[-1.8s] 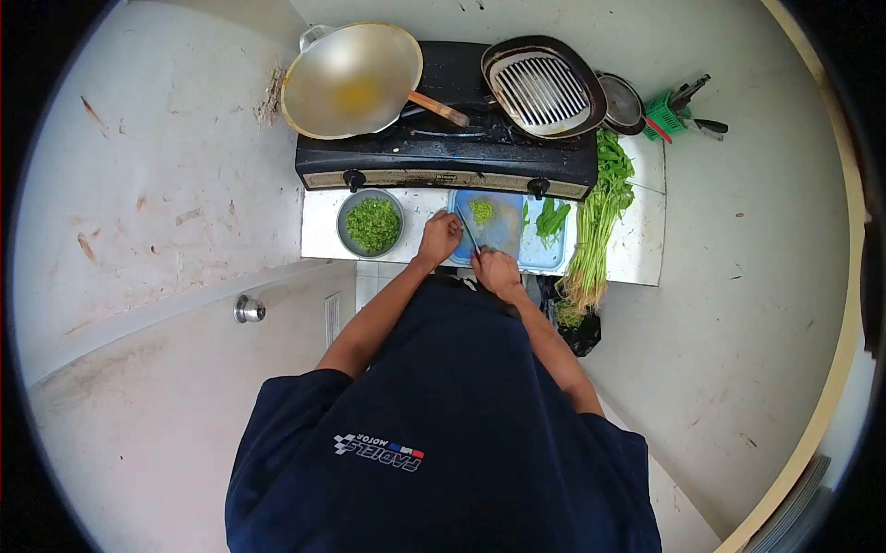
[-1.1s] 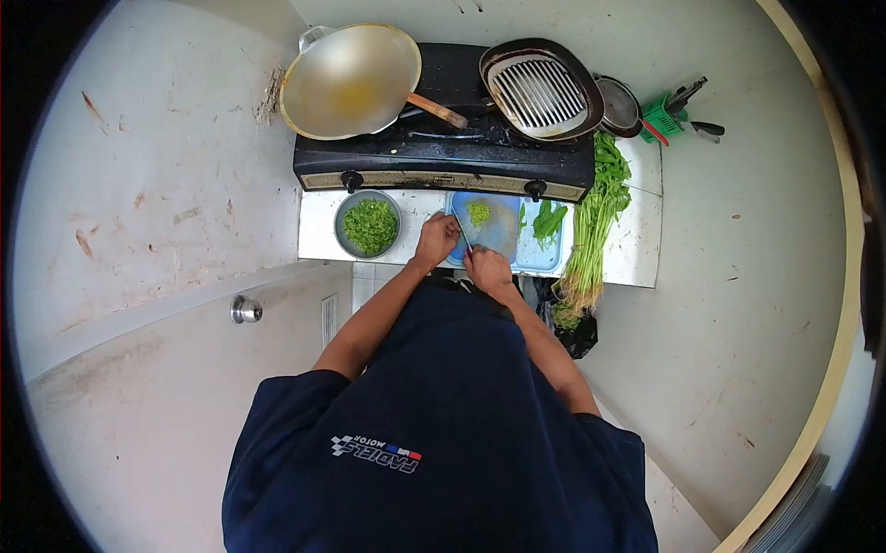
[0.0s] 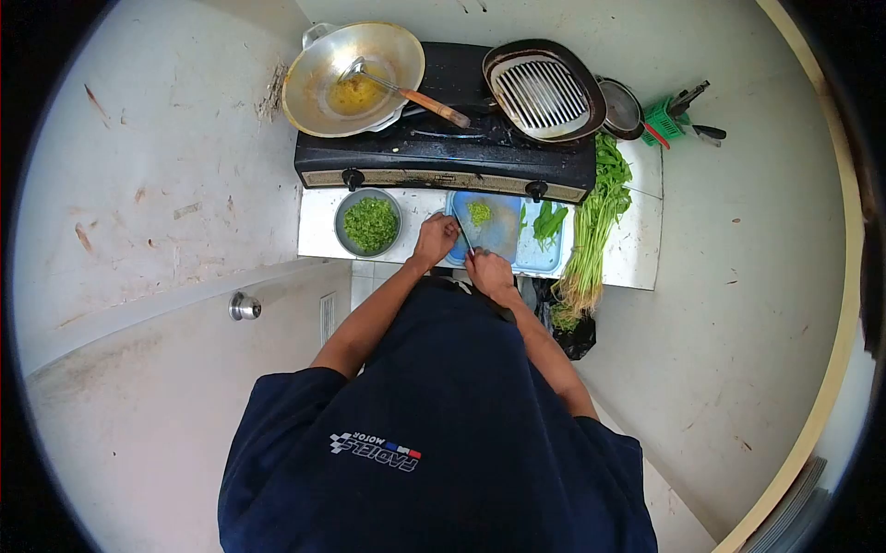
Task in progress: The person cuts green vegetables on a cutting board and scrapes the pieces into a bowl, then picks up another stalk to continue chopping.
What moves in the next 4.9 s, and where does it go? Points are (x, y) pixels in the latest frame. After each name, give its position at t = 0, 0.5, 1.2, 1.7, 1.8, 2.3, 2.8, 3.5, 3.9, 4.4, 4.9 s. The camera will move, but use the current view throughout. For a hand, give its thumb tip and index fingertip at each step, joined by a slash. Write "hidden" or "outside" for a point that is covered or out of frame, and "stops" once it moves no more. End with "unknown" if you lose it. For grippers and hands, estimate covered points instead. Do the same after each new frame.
right hand: (467, 257)/(479, 260) (465, 257)/(478, 260) (464, 253)/(475, 258) (467, 259)/(479, 261) (466, 260)/(478, 262) (464, 259)/(477, 261) (465, 258)/(477, 259) (462, 254)/(475, 258) (462, 253)/(473, 255) (483, 251)/(495, 250) (471, 257)/(483, 259)

